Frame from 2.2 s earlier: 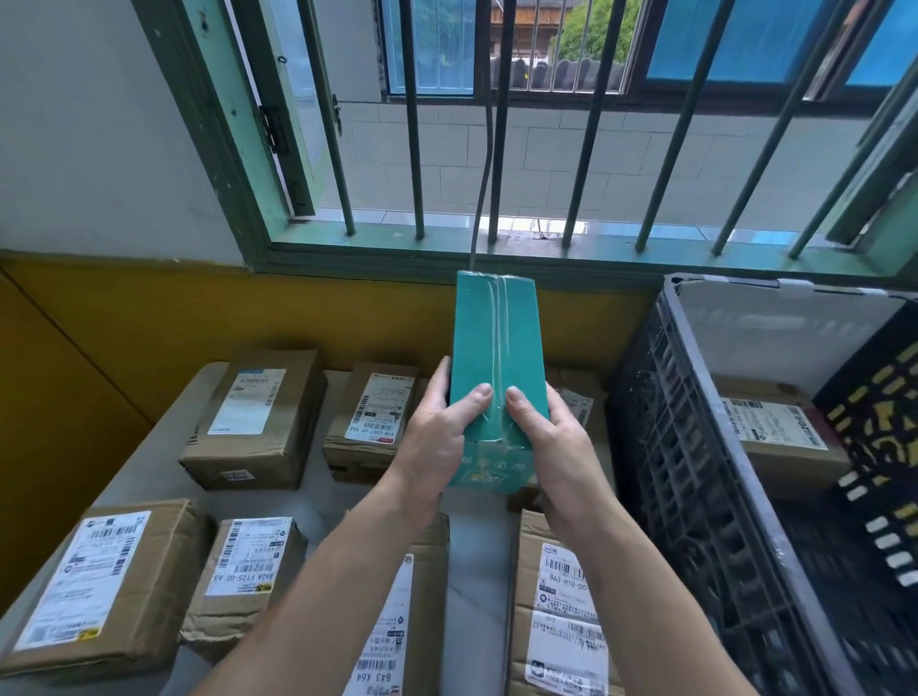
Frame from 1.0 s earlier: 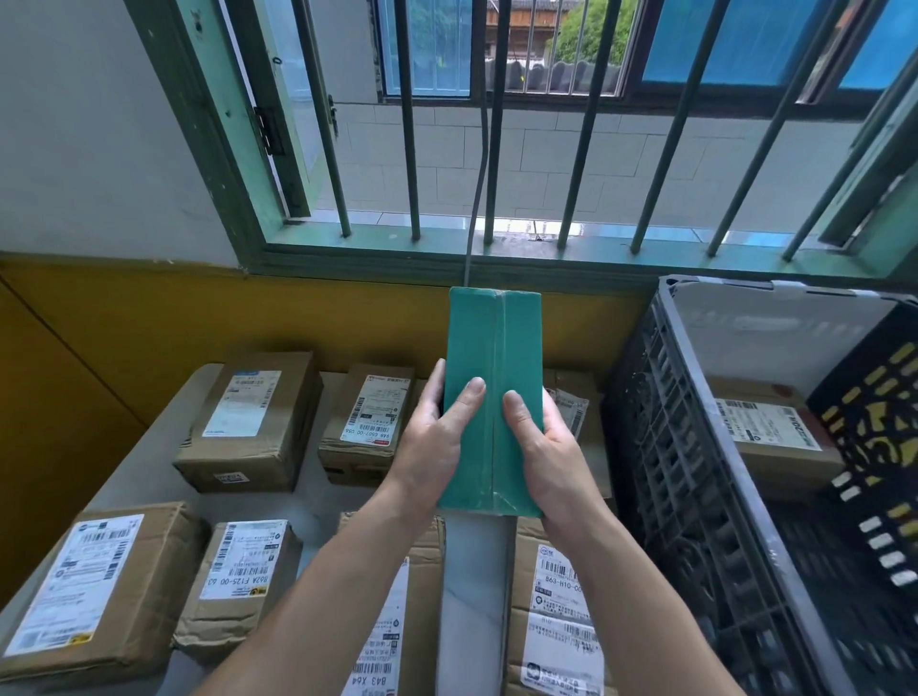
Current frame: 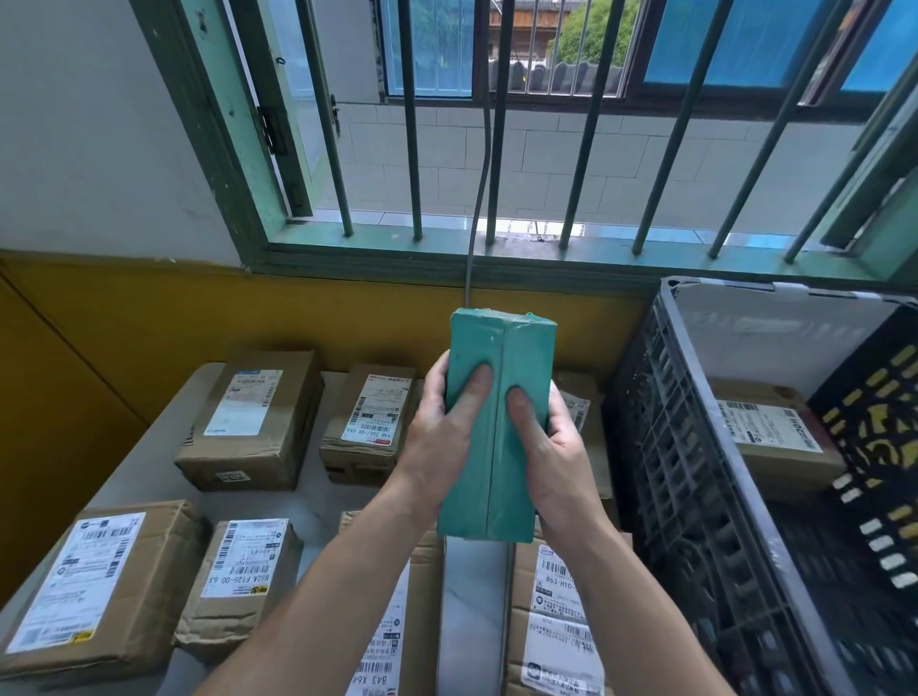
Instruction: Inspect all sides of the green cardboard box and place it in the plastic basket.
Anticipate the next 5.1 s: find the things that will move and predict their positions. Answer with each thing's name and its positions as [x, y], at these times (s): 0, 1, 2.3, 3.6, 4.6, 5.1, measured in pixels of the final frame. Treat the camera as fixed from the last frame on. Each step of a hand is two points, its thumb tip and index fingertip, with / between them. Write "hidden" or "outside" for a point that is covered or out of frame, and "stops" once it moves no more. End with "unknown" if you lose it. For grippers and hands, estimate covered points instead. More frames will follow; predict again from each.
green cardboard box with airplane print: [498, 423] [502, 387] [501, 394] [495, 365] [487, 385] [492, 412]
left hand: [490, 362]/[479, 350] [480, 381]/[487, 351] [477, 375]/[440, 374] [446, 372]/[449, 358] [446, 368]/[444, 376] [458, 369]/[445, 356]
right hand: [508, 390]/[512, 361] [512, 367]/[524, 346] [531, 376]/[566, 348] [533, 399]/[556, 359] [527, 394]/[541, 380] [520, 392]/[541, 370]

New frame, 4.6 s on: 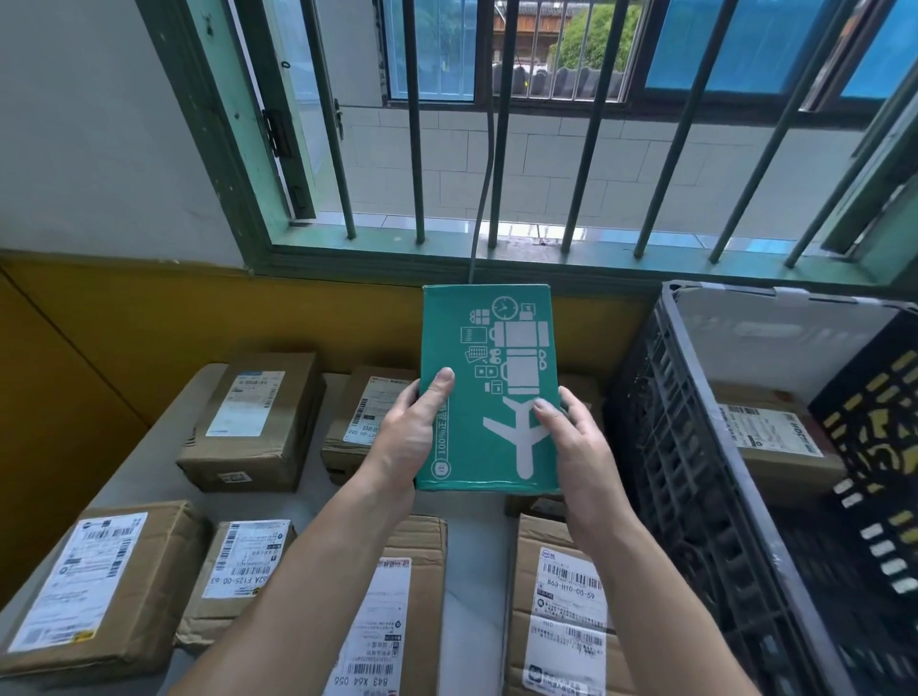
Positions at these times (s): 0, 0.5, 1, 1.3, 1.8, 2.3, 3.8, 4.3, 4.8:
green cardboard box with airplane print: [488, 387] [493, 415] [498, 423] [498, 424] [492, 426] [491, 424] [506, 405] [497, 417] [497, 415]
left hand: [448, 370]/[445, 378] [459, 372]/[447, 359] [464, 371]/[462, 368] [461, 360]/[465, 366] [451, 351]/[459, 367] [425, 333]/[456, 362] [473, 358]/[456, 355] [450, 367]/[455, 371] [451, 386]/[469, 369]
right hand: [528, 397]/[542, 383] [521, 395]/[542, 374] [518, 381]/[546, 364] [523, 390]/[546, 371] [525, 382]/[542, 362] [524, 387]/[535, 360] [541, 384]/[529, 371] [555, 365]/[535, 367] [546, 400]/[518, 384]

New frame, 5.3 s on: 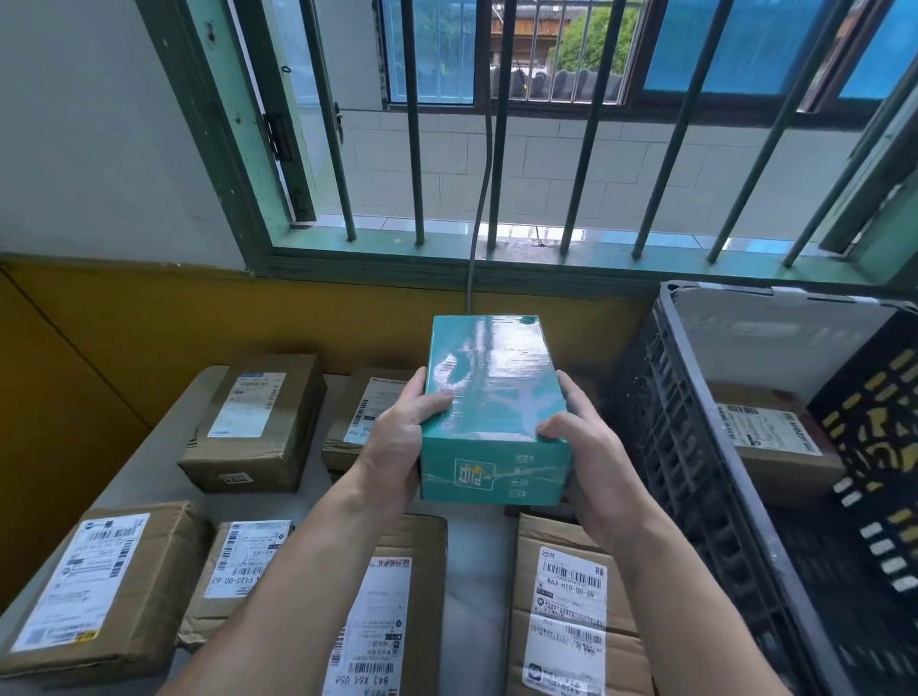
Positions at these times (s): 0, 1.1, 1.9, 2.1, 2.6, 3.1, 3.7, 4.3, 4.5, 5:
green cardboard box with airplane print: [493, 409] [496, 415] [496, 434] [501, 439] [501, 447] [495, 449] [486, 452] [499, 418] [492, 427] [484, 443]
left hand: [452, 385]/[464, 370] [456, 392]/[441, 371] [458, 365]/[442, 351] [459, 370]/[447, 360] [460, 370]/[445, 365] [509, 408]/[470, 347] [529, 434]/[504, 356] [391, 389]/[434, 385] [403, 402]/[398, 382] [365, 417]/[356, 385]
right hand: [533, 427]/[519, 380] [529, 400]/[543, 368] [526, 387]/[550, 357] [543, 373]/[553, 363] [562, 359]/[560, 378] [576, 365]/[597, 361] [525, 384]/[539, 372] [590, 368]/[574, 372] [580, 385]/[574, 371] [591, 390]/[587, 369]

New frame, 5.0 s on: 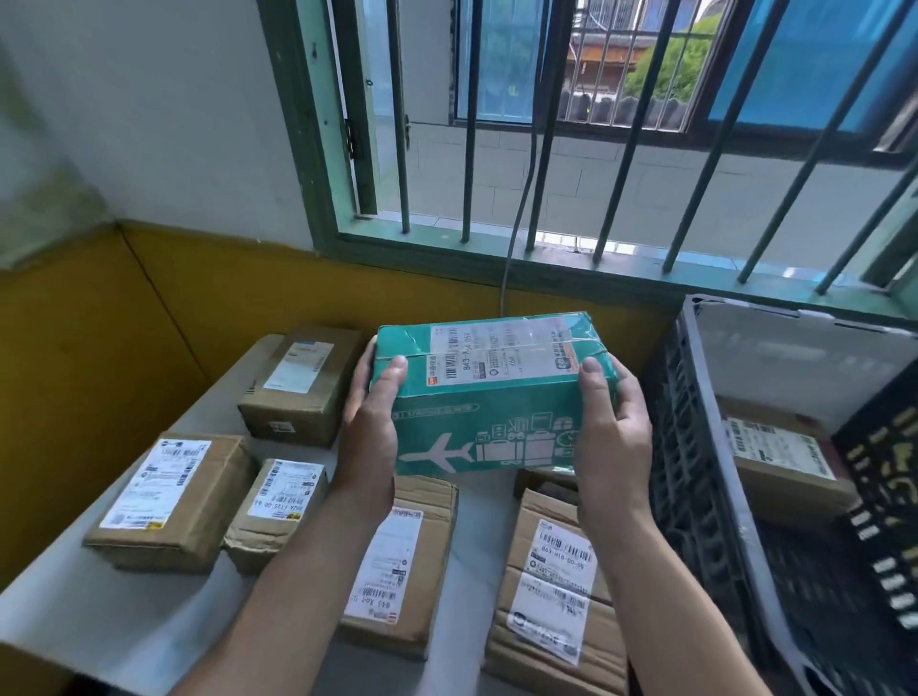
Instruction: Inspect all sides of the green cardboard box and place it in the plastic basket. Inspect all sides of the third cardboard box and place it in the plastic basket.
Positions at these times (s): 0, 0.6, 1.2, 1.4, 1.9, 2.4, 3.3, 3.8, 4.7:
green cardboard box with airplane print: [492, 393] [560, 374] outside outside [855, 504] [847, 643] [840, 685] stops
left hand: [398, 362]/[394, 340] [442, 330]/[435, 298] [841, 294]/[798, 250] [884, 336]/[834, 289] [828, 462]/[776, 425] [837, 598]/[796, 576] [833, 593]/[788, 574] [917, 488]/[902, 483] [507, 430]/[522, 429]
right hand: [589, 361]/[592, 348] [706, 355]/[704, 338] outside outside outside outside outside/[871, 615] [876, 530]/[849, 513] [514, 430]/[512, 417]

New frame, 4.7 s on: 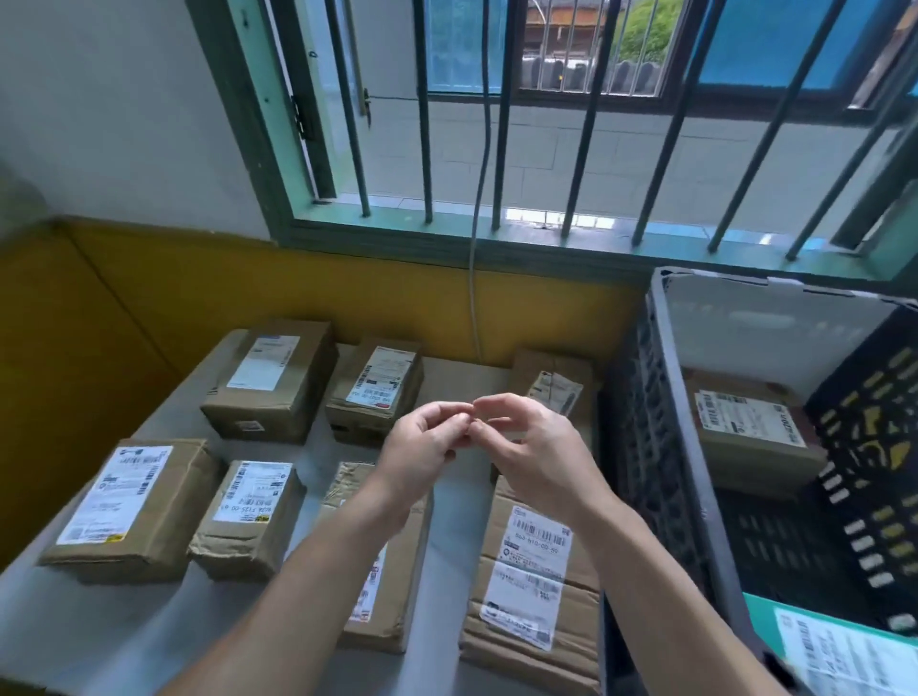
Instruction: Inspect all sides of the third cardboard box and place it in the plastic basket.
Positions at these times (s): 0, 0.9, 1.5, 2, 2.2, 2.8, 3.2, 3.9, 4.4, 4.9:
small brown cardboard box with bottle print: [376, 392] [376, 392] [394, 395] [451, 343] [464, 343] [455, 344] [453, 359] [460, 379] [456, 386] [455, 374]
left hand: [465, 418]/[480, 415] [339, 392]/[320, 384] [347, 372]/[348, 369] [419, 338]/[398, 329] [434, 343]/[420, 335] [419, 324]/[408, 313] [420, 317]/[419, 322] [430, 312]/[426, 315] [408, 294]/[435, 312] [413, 308]/[438, 309]
right hand: [468, 418]/[467, 404] [365, 417]/[386, 396] [400, 389]/[412, 386] [459, 389]/[486, 356] [460, 373]/[496, 349] [460, 348]/[491, 325] [453, 335]/[490, 321] [471, 319]/[476, 324] [467, 327]/[476, 322] [478, 323]/[464, 319]

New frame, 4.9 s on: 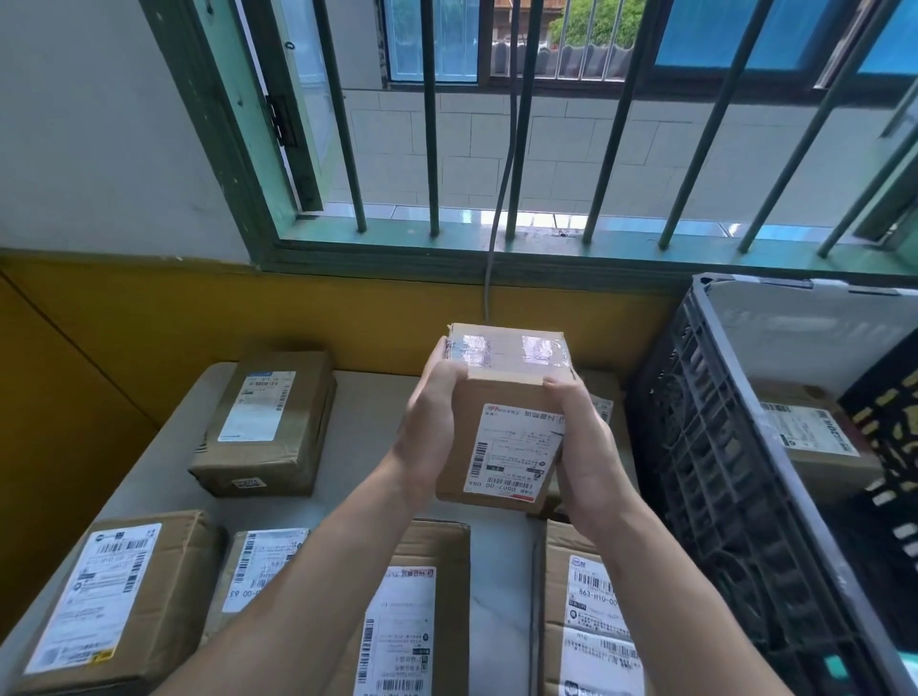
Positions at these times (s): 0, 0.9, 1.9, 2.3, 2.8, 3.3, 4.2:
small brown cardboard box with bottle print: [503, 416] [508, 394] [505, 404] [504, 399] [501, 398] [499, 393] [499, 419]
left hand: [469, 356]/[487, 347] [475, 358]/[461, 331] [447, 353]/[496, 364] [465, 353]/[495, 353] [478, 375]/[476, 354] [486, 381]/[474, 360] [489, 355]/[453, 346]
right hand: [547, 369]/[521, 359] [542, 369]/[536, 342] [554, 358]/[538, 340] [554, 367]/[526, 352] [526, 392]/[526, 355] [522, 395]/[542, 353] [529, 381]/[521, 361]

